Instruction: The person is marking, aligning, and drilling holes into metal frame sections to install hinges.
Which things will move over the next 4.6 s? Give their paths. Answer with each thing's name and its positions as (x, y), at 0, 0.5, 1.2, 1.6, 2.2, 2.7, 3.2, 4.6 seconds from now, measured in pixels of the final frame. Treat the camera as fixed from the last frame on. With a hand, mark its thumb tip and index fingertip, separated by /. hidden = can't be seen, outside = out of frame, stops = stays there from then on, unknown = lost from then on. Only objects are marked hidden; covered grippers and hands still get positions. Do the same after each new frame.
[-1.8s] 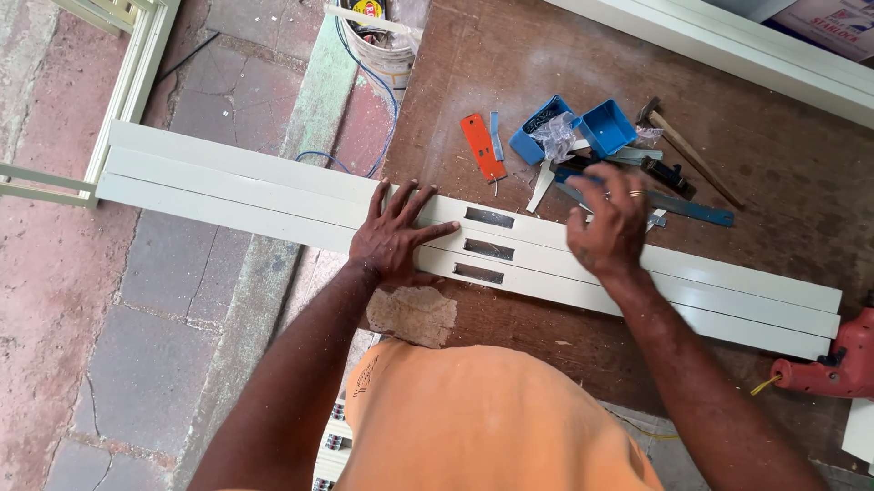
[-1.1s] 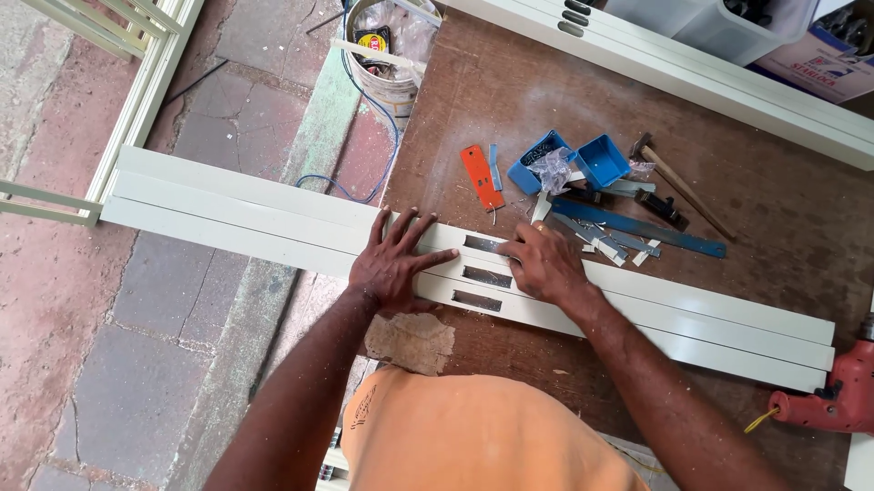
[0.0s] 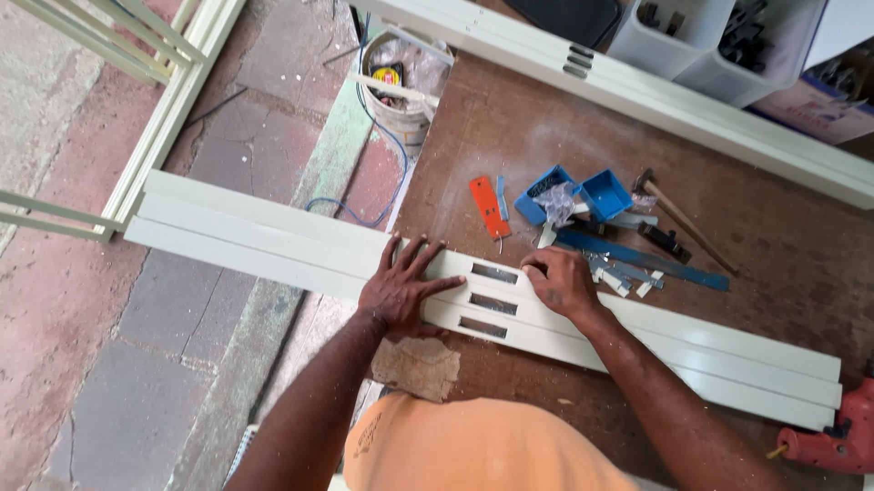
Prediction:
bronze window latch: hidden hidden (605, 206) (483, 312) (472, 322) (478, 298) stops
left hand: (443, 343)/(462, 277) (445, 329)/(469, 264) (447, 328)/(466, 261) (438, 342)/(460, 276) (444, 341)/(464, 271) (453, 324)/(477, 261) (449, 319)/(474, 255) (441, 272)/(432, 252)
right hand: (524, 271)/(524, 268) (559, 250)/(560, 245) (608, 211)/(608, 199) (500, 319)/(499, 309) (480, 323)/(491, 321) (539, 278)/(544, 278) (706, 205)/(710, 207) outside

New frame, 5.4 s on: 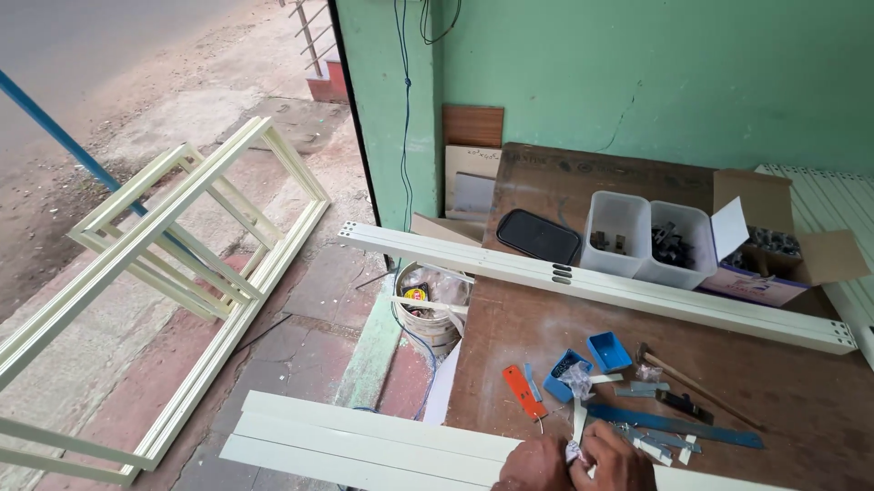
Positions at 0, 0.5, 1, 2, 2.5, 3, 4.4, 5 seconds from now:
bronze window latch: hidden hidden hidden hidden (572, 426) (540, 484) (549, 485) (549, 485)
clear plastic latch packet: (575, 453) outside (544, 479) (555, 458) (502, 458) (477, 465) (481, 482) (499, 479)
left hand: (566, 475)/(560, 454) outside outside/(565, 475) (577, 478)/(562, 461) (524, 476)/(514, 462) (494, 473)/(484, 466) outside/(486, 479) outside/(499, 464)
right hand: (580, 461)/(593, 457) outside (580, 483)/(558, 453) (609, 402)/(602, 388) (605, 457)/(604, 453) outside/(548, 478) outside outside

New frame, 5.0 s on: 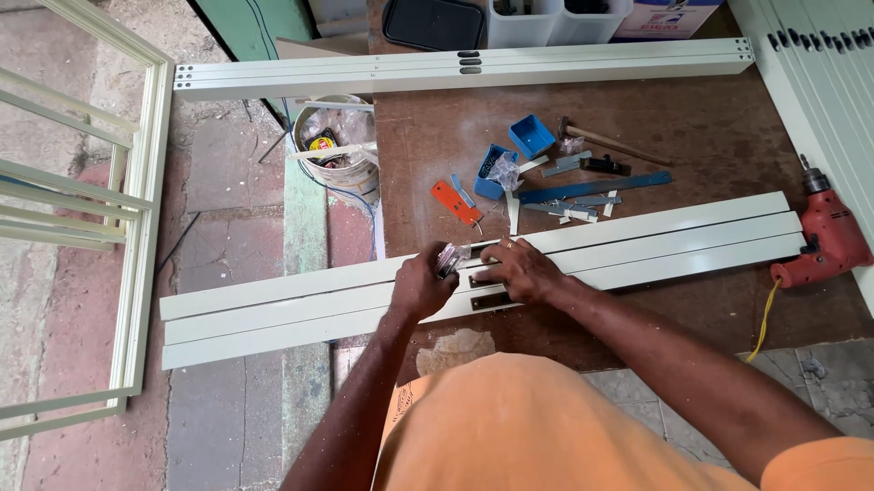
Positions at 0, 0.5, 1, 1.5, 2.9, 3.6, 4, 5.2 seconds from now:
bronze window latch: (493, 278) (504, 277) (517, 276) stops
wooden-handled hammer: (612, 143) (612, 143) (612, 143) (612, 143) (556, 296) (554, 284) (534, 278) (519, 280)
clear plastic latch packet: (451, 259) (513, 258) (504, 204) (276, 32) hidden hidden hidden hidden
left hand: (455, 277)/(448, 247) (498, 264)/(501, 242) (496, 218)/(478, 204) (305, 75)/(208, 57) (494, 255)/(489, 247) (492, 258)/(488, 251) (492, 259)/(486, 252) (484, 263)/(479, 254)
right hand: (510, 282)/(477, 283) (531, 235)/(507, 244) (632, 160)/(631, 146) outside (562, 319)/(566, 290) (578, 316)/(570, 278) (553, 312)/(541, 281) (544, 308)/(525, 274)

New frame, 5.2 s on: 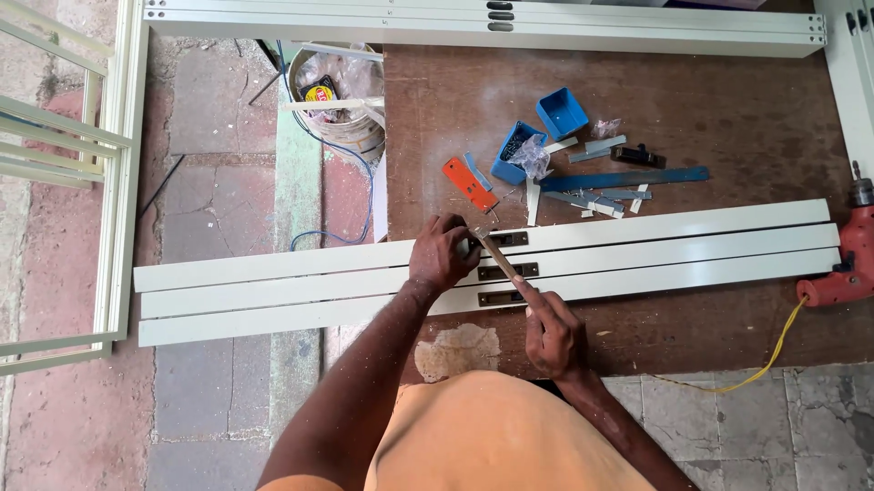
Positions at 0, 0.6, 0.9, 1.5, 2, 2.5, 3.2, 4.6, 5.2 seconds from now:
wooden-handled hammer: (511, 273) (508, 281) (509, 274) (558, 300) (563, 314) (552, 335) (638, 169) (654, 117) (654, 117)
left hand: (475, 249)/(470, 238) (473, 252)/(473, 237) (475, 257)/(473, 238) (491, 281)/(488, 257) (489, 278)/(482, 266) (492, 303)/(487, 291) (490, 306)/(485, 294) (480, 302)/(476, 297) (460, 168)/(499, 171)
right hand: (536, 309)/(519, 274) (532, 312)/(519, 284) (533, 312)/(520, 286) (570, 343)/(573, 309) (576, 354)/(577, 328) (572, 377)/(569, 345) (656, 197)/(657, 173) (519, 145)/(511, 136) (517, 185)/(512, 171)

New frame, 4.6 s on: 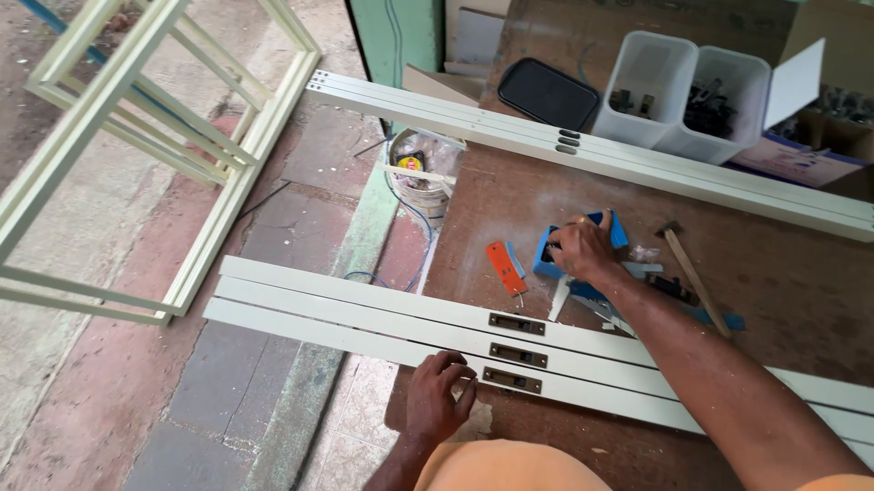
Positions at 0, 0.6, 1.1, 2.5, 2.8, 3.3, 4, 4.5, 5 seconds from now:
red electric drill: outside outside outside outside outside outside (624, 468) (584, 478) (592, 440)
handful of small screws: hidden (512, 295) (510, 301) (483, 345) (513, 348) (539, 345) (530, 324) (504, 338) hidden
left hand: (473, 384)/(470, 379) (490, 261)/(526, 273) (497, 285)/(523, 274) (491, 320)/(502, 315) (522, 328)/(532, 319) (551, 315)/(551, 321) (528, 284)/(540, 298) (505, 299)/(521, 311) (483, 325)/(483, 310)
right hand: (554, 256)/(550, 246) (533, 290)/(532, 278) (578, 304)/(569, 299) (761, 360)/(771, 362) (827, 452)/outside outside outside/(654, 448) outside/(625, 455) outside/(639, 425)

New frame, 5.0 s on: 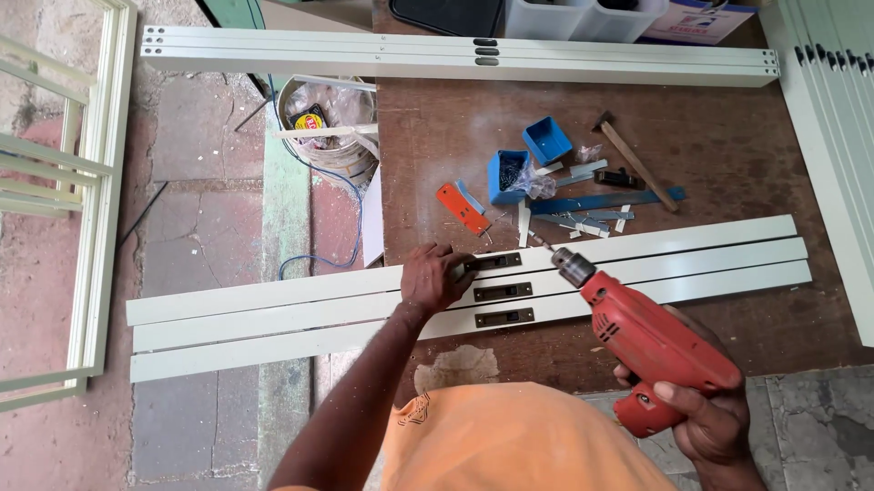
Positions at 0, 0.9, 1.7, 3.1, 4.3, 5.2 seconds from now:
red electric drill: (653, 341) (535, 289) (500, 261) (617, 326) (612, 291) (571, 257)
left hand: (474, 273)/(468, 258) (472, 277)/(470, 265) (474, 275)/(469, 269) (486, 236)/(497, 245) (512, 267)/(507, 254) (513, 264)/(510, 256)
right hand: (666, 389)/(667, 311) (554, 328)/(544, 271) (533, 295)/(499, 244) (623, 368)/(624, 303) (614, 327)/(620, 270) (586, 290)/(582, 235)

